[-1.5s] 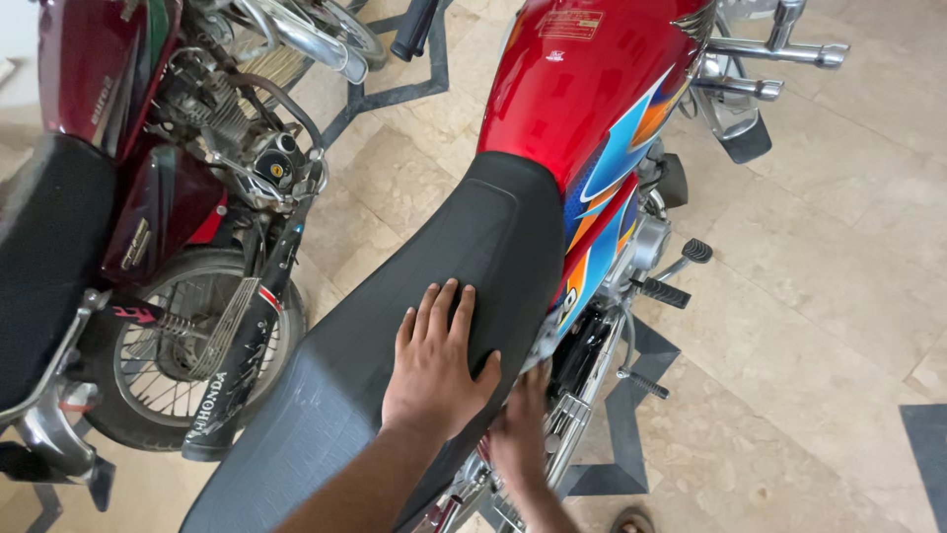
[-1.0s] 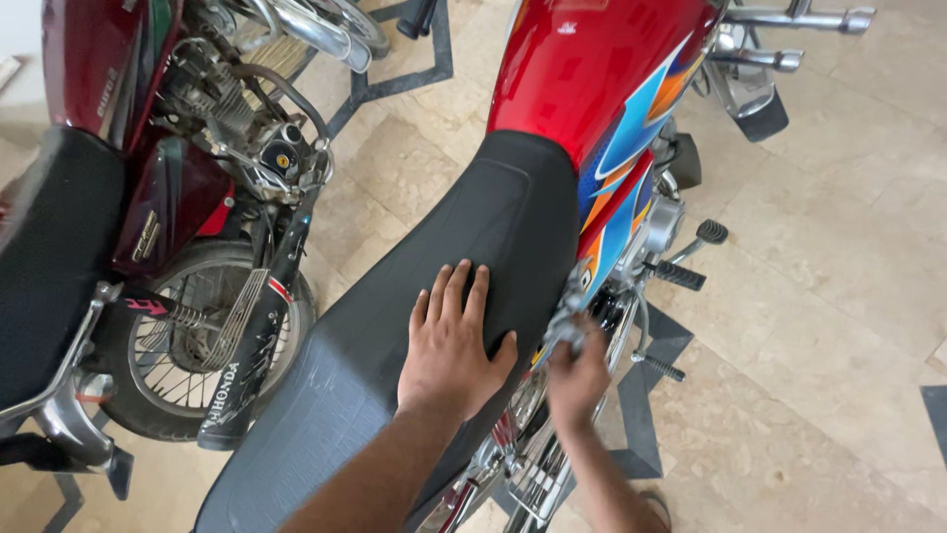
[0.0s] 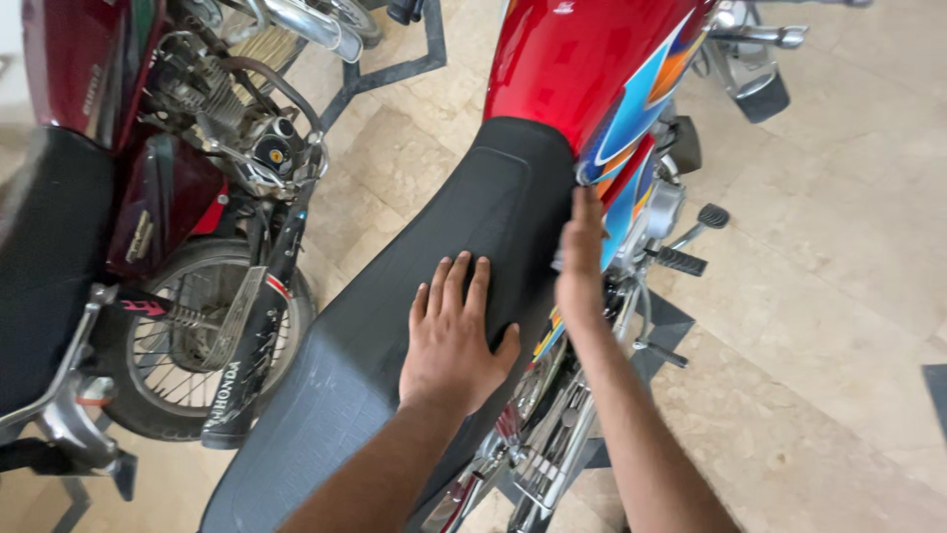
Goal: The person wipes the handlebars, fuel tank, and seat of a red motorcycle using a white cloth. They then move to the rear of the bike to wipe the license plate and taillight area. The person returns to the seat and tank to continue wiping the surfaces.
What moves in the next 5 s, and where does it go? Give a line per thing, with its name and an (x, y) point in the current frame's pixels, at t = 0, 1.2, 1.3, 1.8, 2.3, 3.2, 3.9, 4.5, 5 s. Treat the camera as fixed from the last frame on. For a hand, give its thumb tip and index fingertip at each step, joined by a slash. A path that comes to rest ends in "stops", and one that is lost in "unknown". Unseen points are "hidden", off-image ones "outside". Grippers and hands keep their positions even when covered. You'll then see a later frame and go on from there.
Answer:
white-grey cleaning cloth: (567, 244) (571, 262) (575, 265) (599, 272) (602, 275) (558, 202) (431, 230) (346, 305) (431, 231)
right hand: (578, 232)/(585, 193) (569, 301)/(573, 271) (552, 315)/(562, 280) (588, 276)/(603, 257) (600, 263)/(610, 260) (554, 213)/(559, 173) (443, 227)/(434, 203) (360, 333)/(338, 299) (448, 220)/(426, 208)

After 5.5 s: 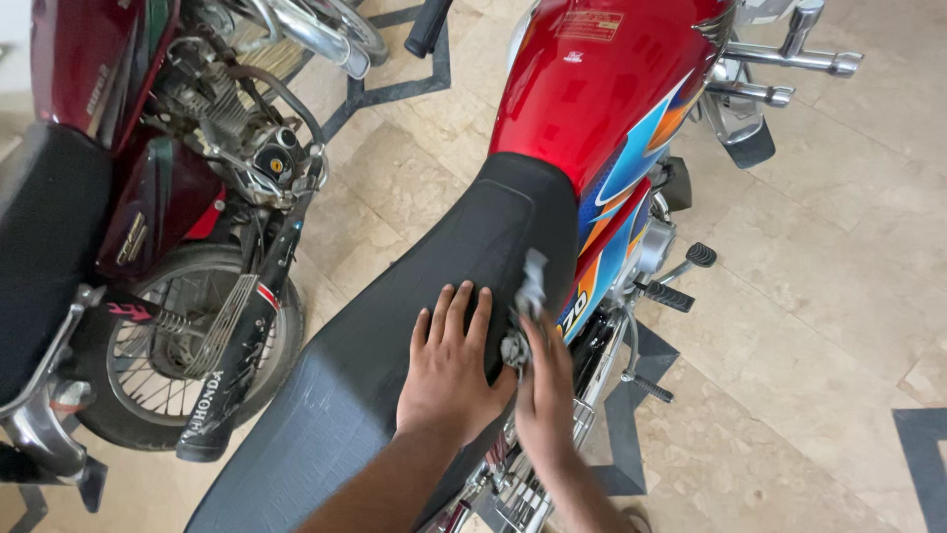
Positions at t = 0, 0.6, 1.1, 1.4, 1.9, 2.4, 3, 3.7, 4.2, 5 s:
white-grey cleaning cloth: (524, 308) (612, 295) (602, 312) (592, 327) (610, 311) (578, 336) (545, 337) (497, 226) (486, 228) (494, 232)
left hand: (508, 366)/(481, 283) (512, 363)/(481, 288) (511, 364)/(482, 290) (514, 365)/(485, 289) (515, 363)/(485, 289) (515, 363)/(482, 287) (514, 358)/(485, 283) (520, 350)/(491, 272) (519, 345)/(488, 271) (523, 337)/(494, 266)
right hand: (530, 363)/(523, 316) (603, 303)/(618, 292) (588, 306)/(597, 308) (579, 314)/(584, 318) (596, 298)/(605, 299) (565, 342)/(593, 326) (538, 350)/(550, 318) (496, 256)/(492, 227) (486, 260)/(482, 229) (500, 277)/(489, 233)

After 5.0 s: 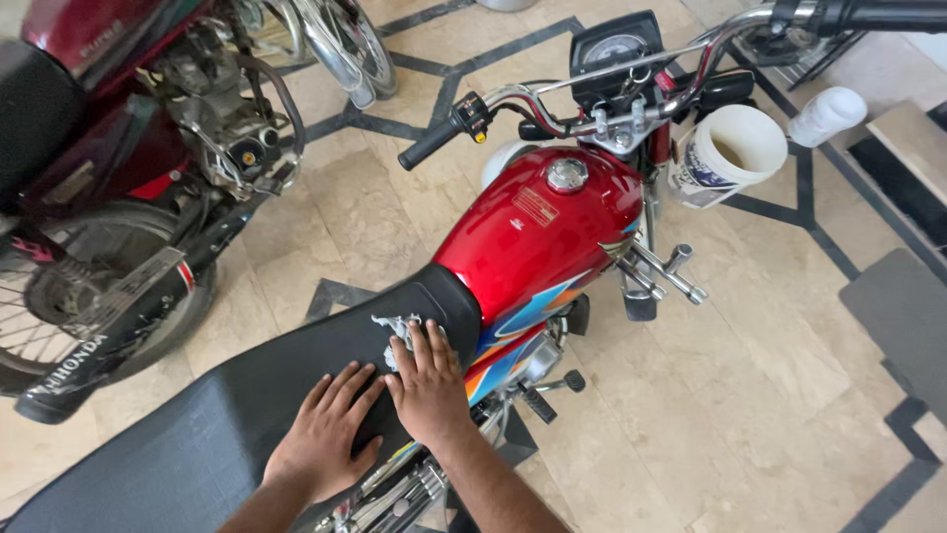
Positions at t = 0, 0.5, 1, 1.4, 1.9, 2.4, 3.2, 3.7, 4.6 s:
white-grey cleaning cloth: (400, 338) (490, 258) (524, 241) (513, 257) (511, 284) (532, 303) (611, 261) (583, 272) (596, 304)
right hand: (387, 378)/(395, 337) (483, 297)/(488, 266) (531, 269)/(529, 235) (521, 280)/(516, 245) (517, 308)/(506, 275) (544, 310)/(531, 291) (609, 284)/(613, 244) (589, 299)/(594, 252) (581, 332)/(621, 279)

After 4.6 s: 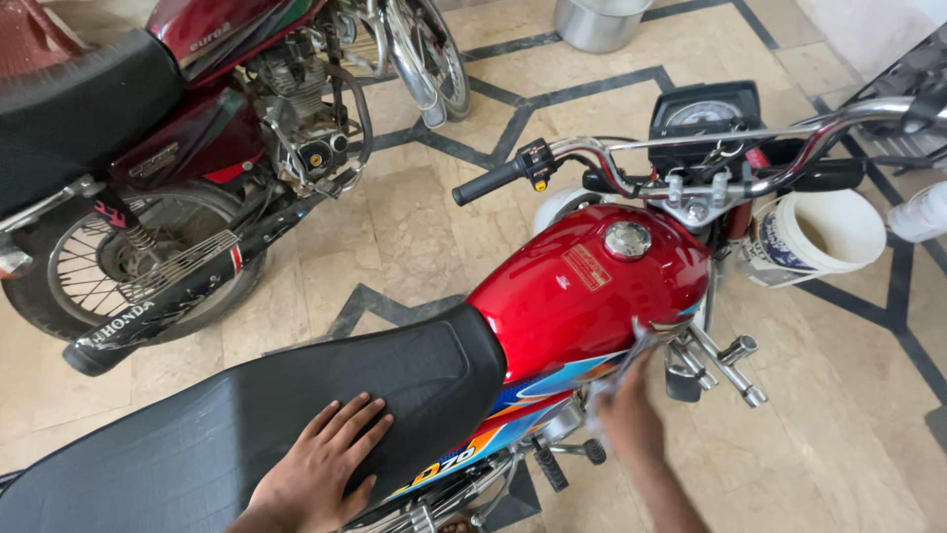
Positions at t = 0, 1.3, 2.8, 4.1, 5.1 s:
white-grey cleaning cloth: (624, 367) (598, 363) (506, 338) (559, 325) (614, 299)
left hand: (371, 481)/(390, 411) (457, 368)/(441, 326) stops
right hand: (603, 394)/(656, 345) (599, 308)/(595, 293) (517, 343)/(521, 310) (585, 344)/(568, 318) (642, 319)/(643, 285)

